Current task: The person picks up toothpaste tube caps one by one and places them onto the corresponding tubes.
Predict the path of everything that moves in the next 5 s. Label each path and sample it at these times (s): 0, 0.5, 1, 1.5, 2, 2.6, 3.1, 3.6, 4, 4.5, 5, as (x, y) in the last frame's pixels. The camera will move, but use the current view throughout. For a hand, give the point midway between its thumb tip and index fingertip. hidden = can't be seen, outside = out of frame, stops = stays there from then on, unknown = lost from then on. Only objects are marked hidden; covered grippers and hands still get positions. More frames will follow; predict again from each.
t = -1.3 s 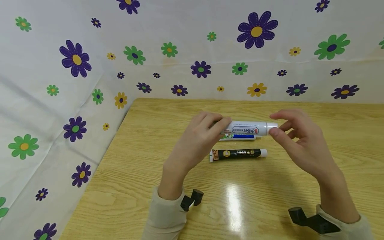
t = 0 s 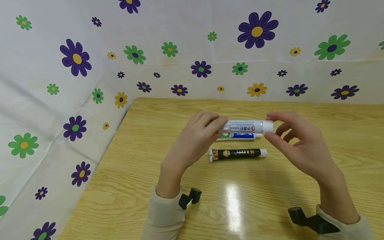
white and green toothpaste tube: (233, 126) (234, 127) (233, 128) (233, 128) (233, 126) (240, 123) (247, 125) (250, 122) (251, 120) (239, 109) (238, 106)
white toothpaste cap: (268, 127) (268, 129) (267, 129) (268, 128) (268, 126) (285, 126) (294, 130) (295, 124) (291, 124) (275, 110) (268, 109)
left hand: (218, 127) (218, 128) (217, 128) (217, 129) (209, 128) (201, 121) (206, 122) (211, 121) (215, 118) (205, 108) (208, 108)
right hand: (258, 127) (255, 129) (254, 131) (253, 128) (255, 125) (268, 128) (277, 130) (278, 121) (277, 117) (260, 110) (256, 110)

